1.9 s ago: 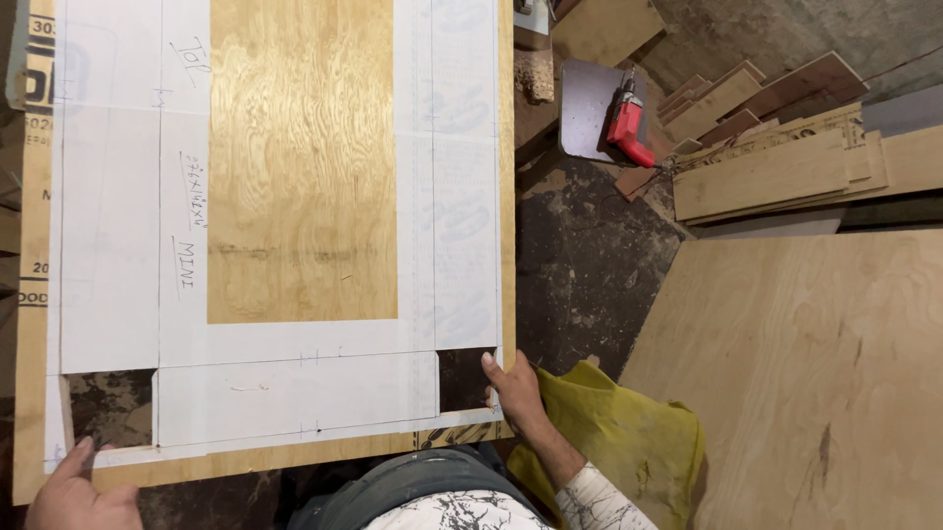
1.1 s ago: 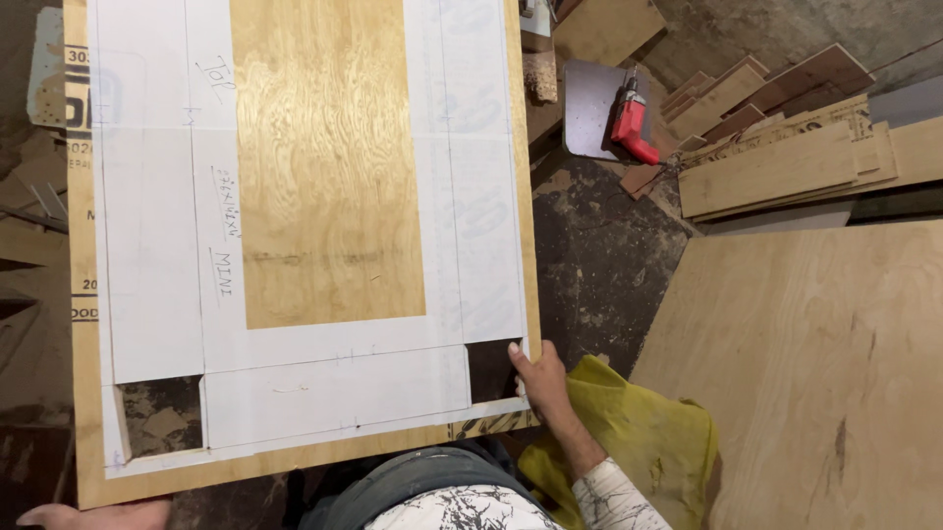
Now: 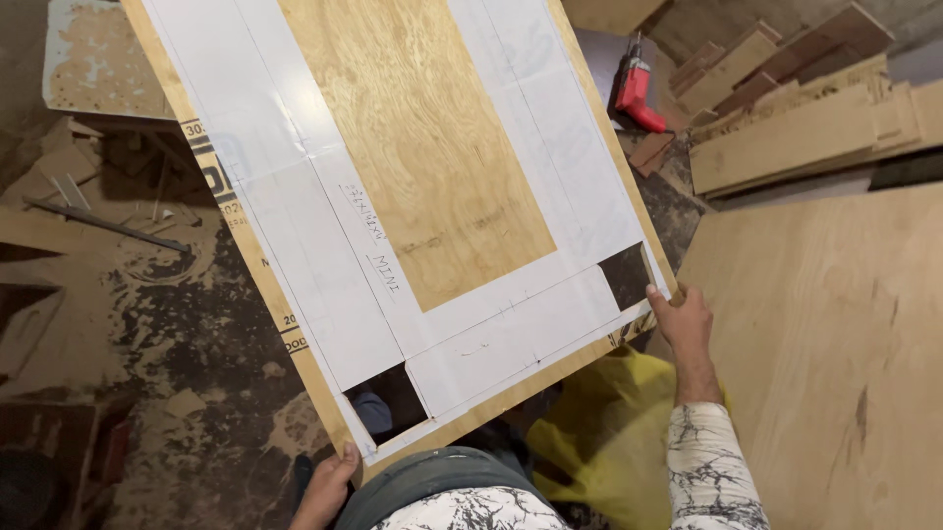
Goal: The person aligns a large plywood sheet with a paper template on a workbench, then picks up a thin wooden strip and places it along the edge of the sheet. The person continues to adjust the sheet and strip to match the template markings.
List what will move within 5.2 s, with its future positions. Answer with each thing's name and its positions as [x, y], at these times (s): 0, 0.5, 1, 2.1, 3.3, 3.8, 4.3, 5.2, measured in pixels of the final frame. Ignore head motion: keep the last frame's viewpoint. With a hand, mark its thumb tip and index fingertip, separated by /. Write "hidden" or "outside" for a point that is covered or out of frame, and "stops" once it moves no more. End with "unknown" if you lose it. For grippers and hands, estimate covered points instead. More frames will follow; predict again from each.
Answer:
plywood sheet with white paper template: [423, 213] [424, 211] [432, 212] [405, 219] [325, 269] [320, 278] [311, 287] [296, 294]
left hand: [354, 438]/[371, 452] [385, 443]/[404, 453] [399, 446]/[418, 459] [341, 461]/[363, 466] outside outside/[174, 529] outside/[233, 510] outside/[207, 508]
right hand: [651, 290]/[683, 286] [660, 260]/[689, 247] [669, 254]/[697, 240] [646, 279]/[660, 274] [567, 369]/[552, 382] [565, 378]/[549, 391] [562, 386]/[546, 402] [543, 406]/[527, 415]

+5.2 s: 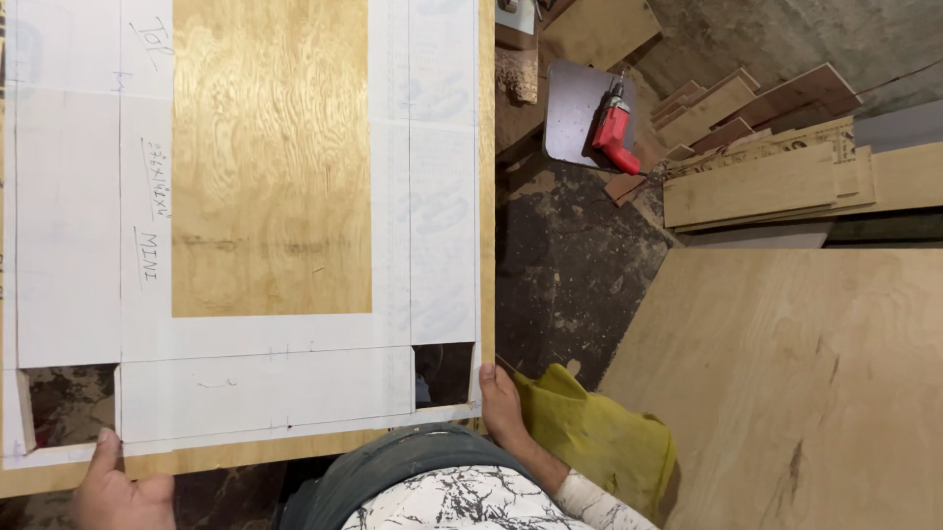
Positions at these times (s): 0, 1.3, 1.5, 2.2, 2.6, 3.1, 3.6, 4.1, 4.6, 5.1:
left hand: [104, 435]/[140, 419] [114, 428]/[137, 410] [140, 435]/[135, 421] [154, 434]/[156, 419] [139, 439]/[152, 426] [121, 434]/[141, 421] [115, 439]/[133, 423] [109, 438]/[139, 416] [102, 436]/[132, 418] [102, 432]/[118, 421]

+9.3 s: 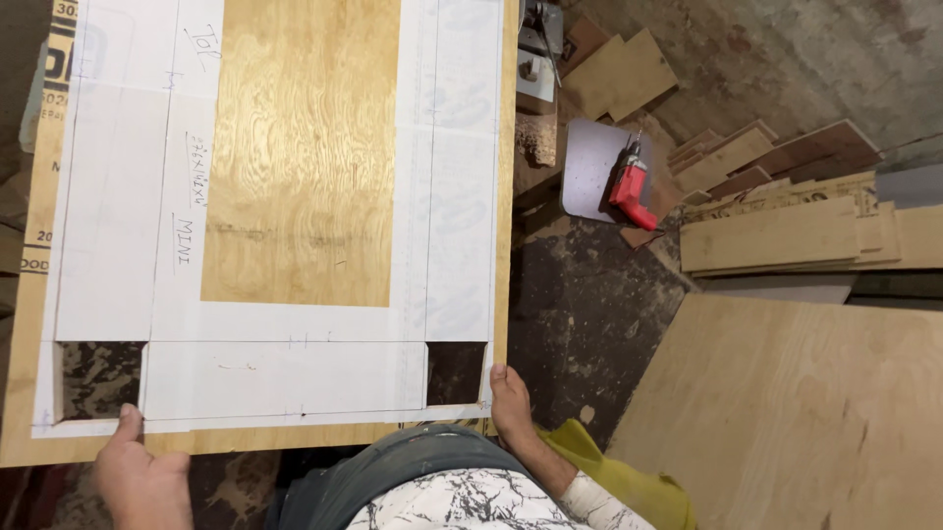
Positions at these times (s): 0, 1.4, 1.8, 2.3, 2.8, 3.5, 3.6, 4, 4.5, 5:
right hand: [498, 366]/[483, 380] [502, 368]/[485, 380] [504, 367]/[487, 379] [505, 364]/[488, 377] [505, 363]/[488, 378] [508, 359]/[491, 372] [509, 358]/[491, 371] [508, 356]/[491, 371] [508, 355]/[491, 365] [510, 352]/[492, 363]

